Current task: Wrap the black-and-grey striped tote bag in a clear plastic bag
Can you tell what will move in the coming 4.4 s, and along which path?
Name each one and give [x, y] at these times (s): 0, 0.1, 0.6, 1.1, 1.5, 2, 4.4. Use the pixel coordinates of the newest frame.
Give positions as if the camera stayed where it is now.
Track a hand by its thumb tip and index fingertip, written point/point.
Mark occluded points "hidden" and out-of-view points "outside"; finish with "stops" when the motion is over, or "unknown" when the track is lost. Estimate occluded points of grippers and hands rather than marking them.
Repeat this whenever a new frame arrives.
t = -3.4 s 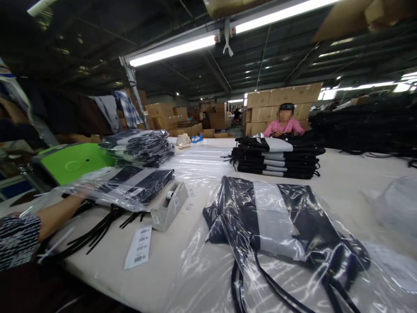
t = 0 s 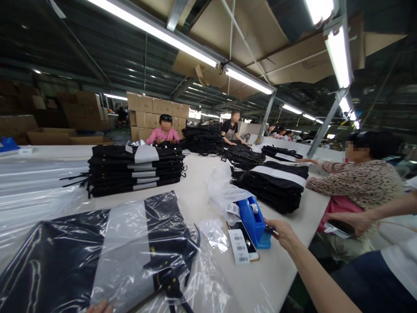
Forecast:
clear plastic bag containing black-and-grey striped tote: hidden hidden hidden [143, 284] [153, 276] [154, 274] [142, 283]
strip of clear tape: [263, 222] [265, 222] [272, 241] [175, 269] [114, 291] [133, 271] hidden
right hand: [264, 217]/[266, 220] [269, 222]/[271, 224] [270, 240]/[270, 242] [164, 284]/[168, 292] [122, 291]/[125, 294] [142, 262]/[141, 261] unknown

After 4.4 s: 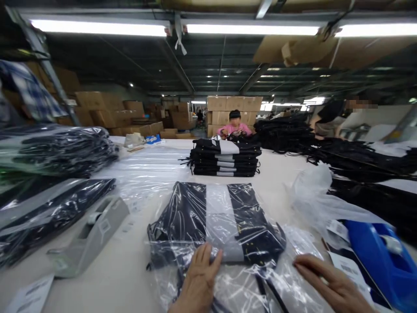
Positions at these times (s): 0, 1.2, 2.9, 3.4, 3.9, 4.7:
clear plastic bag containing black-and-grey striped tote: [222, 249] [219, 248] [222, 259] [218, 258] [225, 268] [219, 266]
left hand: [204, 269]/[221, 250] [218, 269]/[222, 251] [221, 273]/[228, 257] [266, 276]/[273, 261] outside outside/[233, 282]

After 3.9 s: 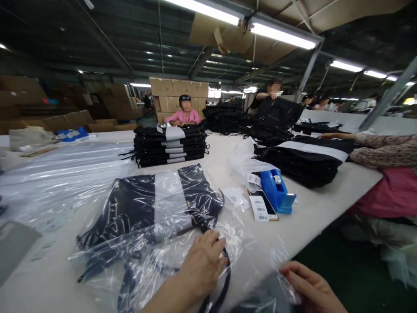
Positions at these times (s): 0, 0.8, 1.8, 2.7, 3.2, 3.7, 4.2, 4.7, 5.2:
clear plastic bag containing black-and-grey striped tote: [173, 237] [163, 237] [166, 230] [171, 229] [169, 226] [166, 226] [171, 224] stops
left hand: [219, 256]/[225, 241] [179, 269]/[180, 243] [188, 236]/[190, 245] [189, 242]/[192, 243] [172, 227]/[171, 237] [177, 231]/[178, 241] [164, 235]/[169, 236] [162, 232]/[166, 235] [162, 228]/[166, 230]

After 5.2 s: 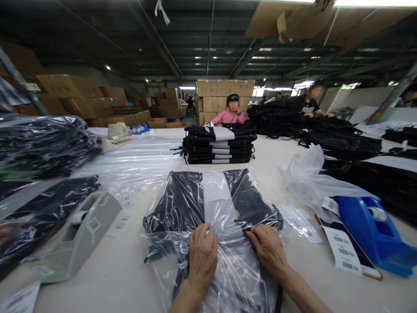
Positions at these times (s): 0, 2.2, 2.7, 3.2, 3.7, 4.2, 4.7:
strip of clear tape: hidden [398, 234] outside outside [401, 308] [246, 235] [231, 229]
right hand: [247, 230]/[250, 237] [405, 227]/[402, 234] outside outside outside [250, 242]/[257, 247] [238, 229]/[241, 230]

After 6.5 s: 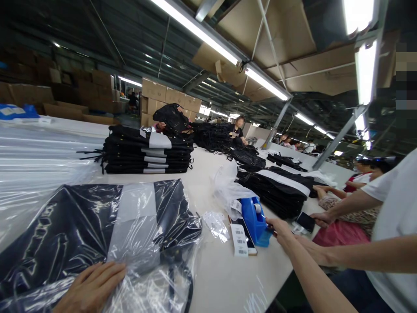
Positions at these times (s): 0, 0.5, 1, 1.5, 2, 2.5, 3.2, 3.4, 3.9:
clear plastic bag containing black-and-grey striped tote: hidden hidden [133, 261] [129, 261] [129, 262] [131, 260] [126, 270] [130, 267] [131, 263]
strip of clear tape: [264, 218] [268, 242] [212, 251] [127, 264] [129, 264] [135, 258] hidden hidden hidden
right hand: [267, 212]/[267, 217] [268, 240]/[269, 243] unknown

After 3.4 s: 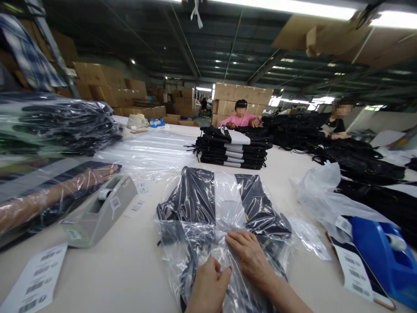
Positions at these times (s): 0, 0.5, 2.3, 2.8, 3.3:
strip of clear tape: hidden hidden hidden outside [274, 268]
left hand: [224, 266]/[222, 275] [217, 273]/[220, 252] unknown

